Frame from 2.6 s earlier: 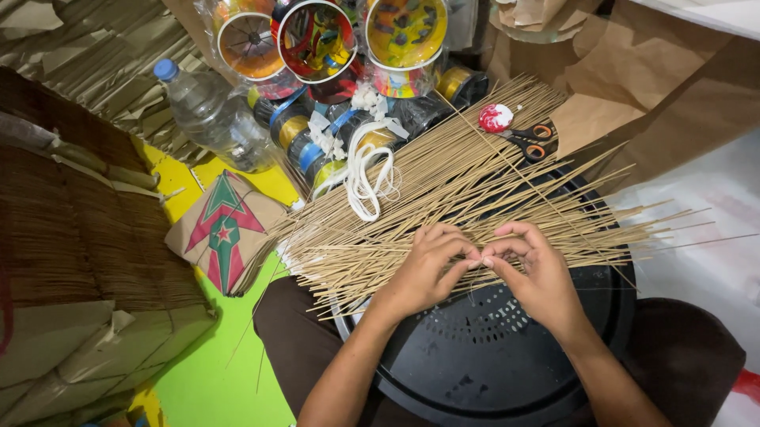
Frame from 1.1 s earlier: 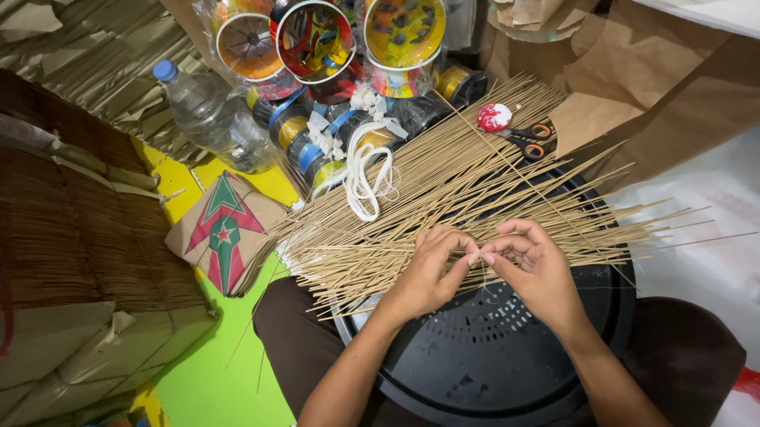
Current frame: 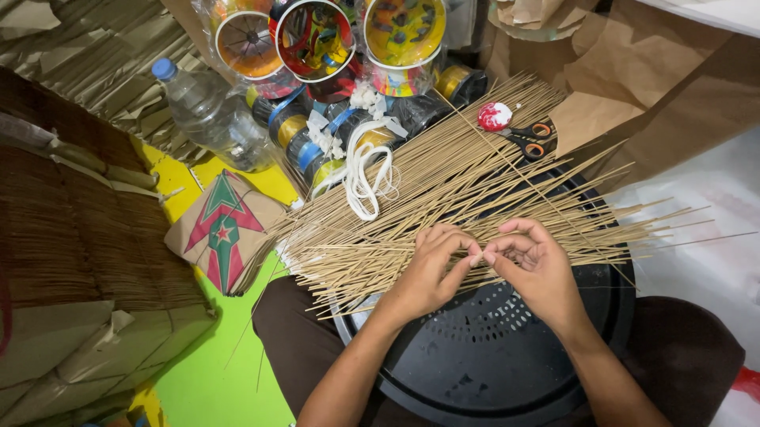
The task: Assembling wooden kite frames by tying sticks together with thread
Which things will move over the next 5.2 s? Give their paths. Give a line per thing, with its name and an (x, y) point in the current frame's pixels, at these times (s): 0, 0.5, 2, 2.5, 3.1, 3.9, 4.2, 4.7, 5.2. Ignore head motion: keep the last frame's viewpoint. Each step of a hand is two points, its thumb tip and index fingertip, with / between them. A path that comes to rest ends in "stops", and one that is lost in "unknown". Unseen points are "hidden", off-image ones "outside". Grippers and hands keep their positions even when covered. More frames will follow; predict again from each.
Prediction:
right hand: (486, 262)/(499, 229) (486, 261)/(501, 228) (487, 265)/(485, 255) (486, 263)/(483, 253) (486, 266)/(484, 255) (483, 269)/(489, 246) stops

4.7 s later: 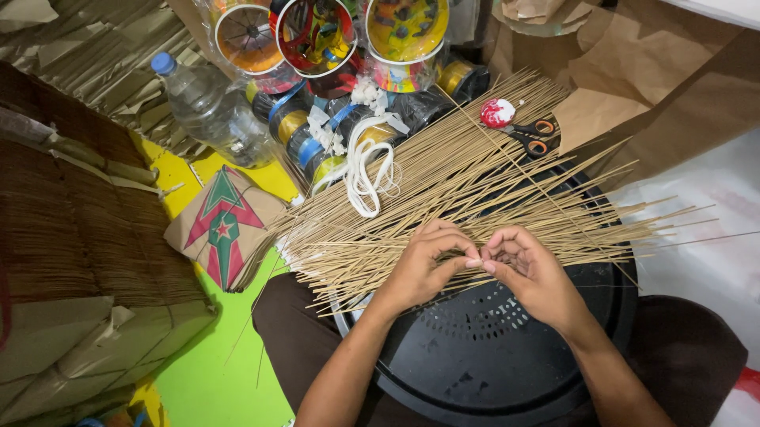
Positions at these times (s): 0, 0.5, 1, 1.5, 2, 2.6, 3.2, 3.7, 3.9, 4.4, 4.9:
right hand: (484, 267)/(486, 244) (483, 265)/(487, 242) (483, 267)/(487, 244) (482, 266)/(486, 243) (485, 264)/(496, 239) (481, 266)/(495, 238) (484, 261)/(506, 239) (480, 264)/(500, 241) (480, 263)/(499, 242) (480, 268)/(496, 250) (487, 262)/(487, 240)

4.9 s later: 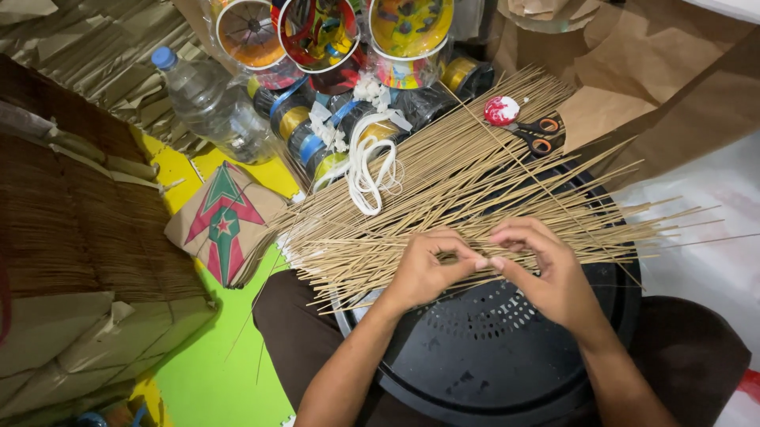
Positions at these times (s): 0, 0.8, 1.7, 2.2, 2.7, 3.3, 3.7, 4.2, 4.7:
left hand: (480, 267)/(479, 264) (480, 271)/(479, 271) (476, 270)/(472, 272) (477, 271)/(471, 273) (477, 271)/(473, 273) (478, 269)/(476, 270) (476, 264)/(477, 261) (472, 255)/(470, 247) (469, 241)/(473, 225)
right hand: (489, 263)/(489, 241) (494, 253)/(491, 257) (489, 261)/(491, 258) (486, 261)/(487, 259) (490, 260)/(486, 253) (487, 261)/(483, 258) (484, 261)/(480, 239) (474, 272)/(471, 283) (485, 262)/(479, 270)

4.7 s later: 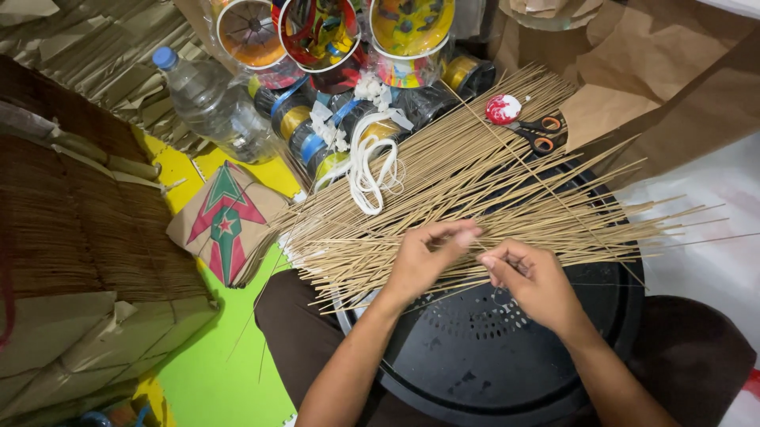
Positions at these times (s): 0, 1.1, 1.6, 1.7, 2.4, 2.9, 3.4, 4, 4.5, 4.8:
thin bamboo kite frame: (359, 238) (359, 243) (351, 229) (351, 229) (342, 232) (339, 230) (352, 232) stops
left hand: (472, 240)/(476, 224) (468, 265)/(469, 247) (463, 260)/(464, 253) (470, 260)/(466, 253) (448, 248)/(447, 246) (422, 226)/(423, 225) (372, 211)/(373, 207) (332, 204)/(329, 204) (300, 201)/(296, 203) (313, 223)/(272, 179)
right hand: (488, 262)/(482, 270) (579, 233)/(565, 229) (643, 224)/(633, 217) (650, 224)/(642, 216) (546, 282)/(531, 286) (616, 265)/(599, 254) (660, 251)/(651, 244) (657, 250)/(649, 240) outside/(758, 222) outside

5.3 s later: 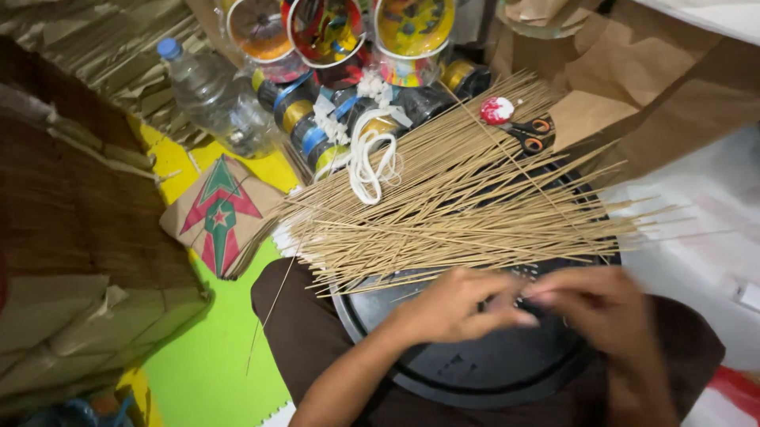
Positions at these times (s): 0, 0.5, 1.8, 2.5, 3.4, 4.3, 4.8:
left hand: (517, 324)/(523, 295) (499, 272)/(496, 277) (488, 262)/(486, 256) (495, 292)/(486, 284) (466, 260)/(470, 247) (474, 262)/(476, 251) (456, 265)/(460, 250)
right hand: (552, 299)/(545, 289) (719, 264)/(711, 269) (500, 288)/(496, 244) (537, 279)/(530, 274) (536, 257)/(533, 253) (537, 259)/(536, 254) (549, 247)/(547, 242)

